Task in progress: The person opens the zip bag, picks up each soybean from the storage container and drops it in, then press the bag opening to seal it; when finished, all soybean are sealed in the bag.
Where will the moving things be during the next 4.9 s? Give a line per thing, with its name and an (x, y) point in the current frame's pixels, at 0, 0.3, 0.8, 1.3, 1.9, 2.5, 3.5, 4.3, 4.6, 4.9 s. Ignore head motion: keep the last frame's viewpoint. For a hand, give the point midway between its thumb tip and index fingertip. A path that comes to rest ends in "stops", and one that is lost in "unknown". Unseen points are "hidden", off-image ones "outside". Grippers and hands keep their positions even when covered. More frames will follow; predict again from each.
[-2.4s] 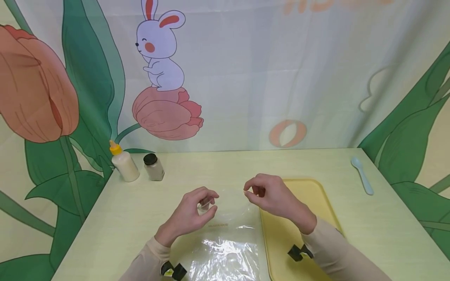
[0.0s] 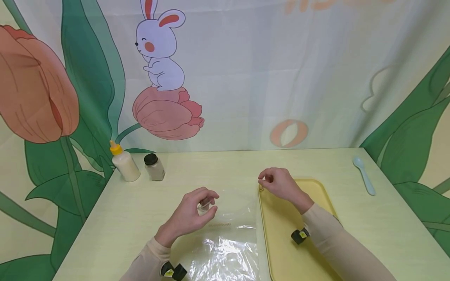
small yellow soybean: hidden hidden hidden hidden hidden (262, 190) (262, 183) (255, 185) (251, 186) (248, 188)
right hand: (257, 178) (258, 179) (258, 181) (260, 185) (261, 187) (261, 187) (259, 182) (254, 183) (251, 184) (249, 186)

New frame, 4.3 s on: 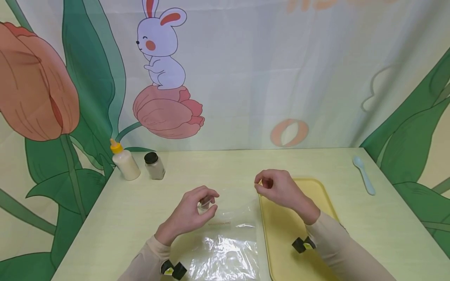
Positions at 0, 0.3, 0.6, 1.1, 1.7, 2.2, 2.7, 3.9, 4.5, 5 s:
small yellow soybean: (255, 184) (252, 185) (249, 187) (244, 189) (245, 189) hidden hidden hidden hidden hidden
right hand: (254, 182) (251, 183) (249, 185) (244, 188) (244, 187) (247, 184) (251, 181) (257, 185) (259, 189) (260, 190)

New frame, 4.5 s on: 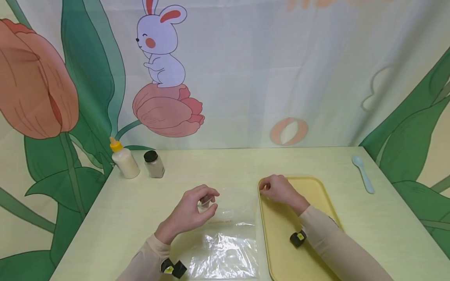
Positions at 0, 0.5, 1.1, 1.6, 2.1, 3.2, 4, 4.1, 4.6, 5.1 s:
small yellow soybean: hidden hidden (261, 191) (262, 188) (261, 186) (256, 185) (247, 189) (247, 190) (245, 190) hidden
right hand: (259, 187) (260, 188) (259, 189) (259, 186) (259, 184) (256, 183) (248, 188) stops

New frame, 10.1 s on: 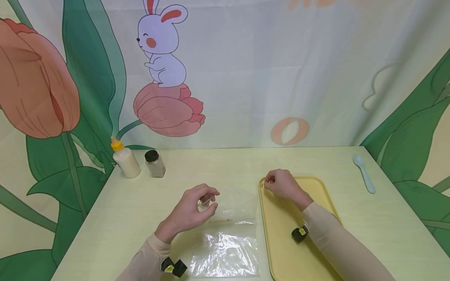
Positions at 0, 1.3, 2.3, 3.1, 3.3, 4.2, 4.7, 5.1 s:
small yellow soybean: (265, 183) (257, 181) (246, 188) hidden hidden hidden hidden hidden
right hand: (263, 181) (256, 179) (246, 186) (250, 180) (251, 179) (256, 176) stops

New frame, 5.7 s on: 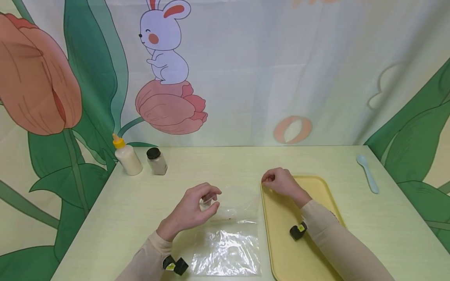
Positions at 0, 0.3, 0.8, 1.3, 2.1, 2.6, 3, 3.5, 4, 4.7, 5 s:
small yellow soybean: hidden hidden hidden (264, 185) (263, 182) (259, 181) (254, 184) (248, 190) (247, 189) hidden hidden
right hand: (260, 179) (261, 181) (261, 182) (261, 183) (261, 180) (257, 180) (253, 183) (248, 189) (248, 188) (251, 182) (253, 178)

